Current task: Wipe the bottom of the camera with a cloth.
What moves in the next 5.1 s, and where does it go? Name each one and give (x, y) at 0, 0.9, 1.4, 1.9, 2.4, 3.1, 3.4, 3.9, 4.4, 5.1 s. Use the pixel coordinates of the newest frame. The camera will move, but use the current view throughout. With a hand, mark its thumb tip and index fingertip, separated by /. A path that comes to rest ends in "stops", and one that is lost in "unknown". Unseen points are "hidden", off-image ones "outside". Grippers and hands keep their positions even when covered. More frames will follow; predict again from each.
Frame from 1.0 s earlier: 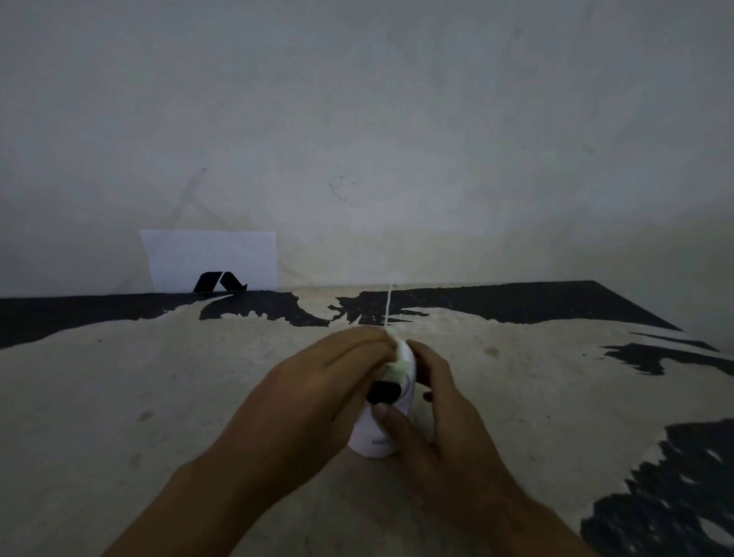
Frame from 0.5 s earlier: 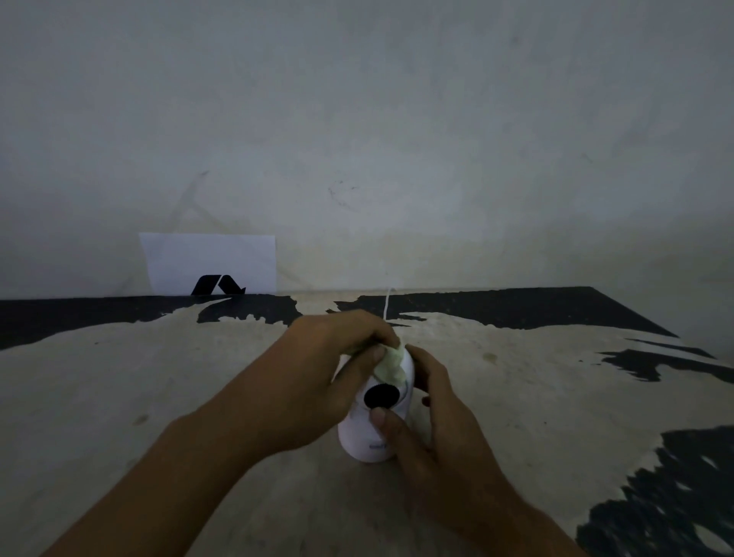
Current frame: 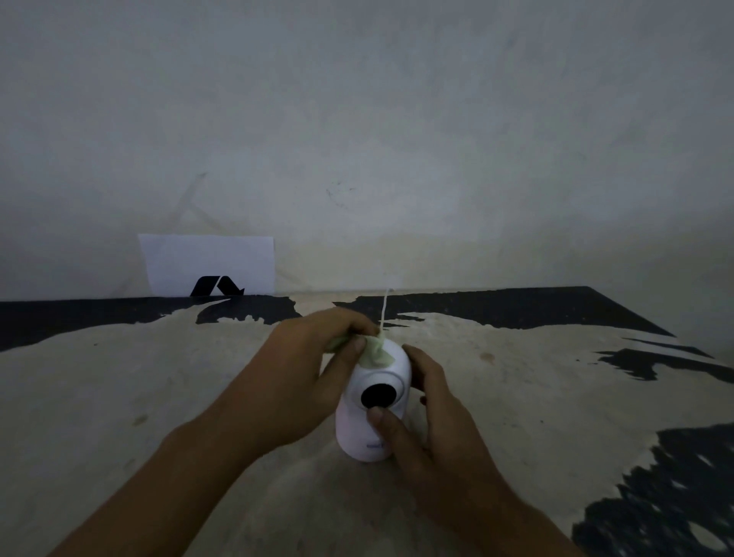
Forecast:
small light green cloth: (372, 351) (340, 373) (351, 414) (379, 375) (387, 379) (366, 412) (368, 419) (364, 445) (387, 424) (406, 411)
left hand: (364, 341)/(382, 336) (327, 383)/(345, 365) (342, 418)/(349, 403) (371, 388)/(373, 363) (377, 388)/(377, 369) (348, 414)/(346, 407) (355, 421)/(345, 414) (344, 424)/(342, 404) (363, 422)/(348, 349) (366, 423)/(344, 351)
right hand: (370, 408)/(395, 343) (368, 411)/(392, 346) (363, 445)/(393, 350) (363, 446)/(391, 357) (362, 446)/(392, 360) (363, 448)/(396, 355) (361, 460)/(394, 355) (381, 421)/(395, 353) (407, 392)/(397, 351) (416, 380)/(414, 358)

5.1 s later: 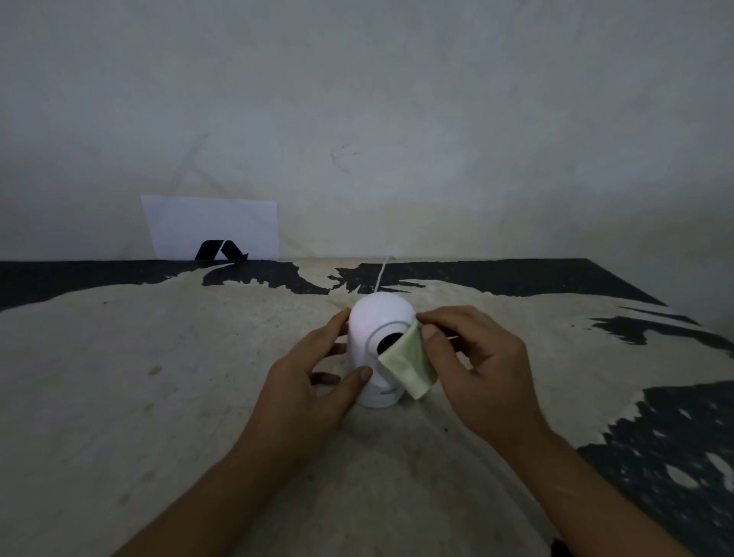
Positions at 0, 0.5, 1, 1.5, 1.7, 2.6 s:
small light green cloth: (409, 362) (418, 352) (413, 400) (396, 410) (409, 410) (458, 362)
right hand: (420, 333)/(418, 313) (419, 342)/(417, 312) (407, 382)/(408, 364) (385, 389)/(409, 379) (395, 393)/(416, 373) (455, 335)/(455, 326)

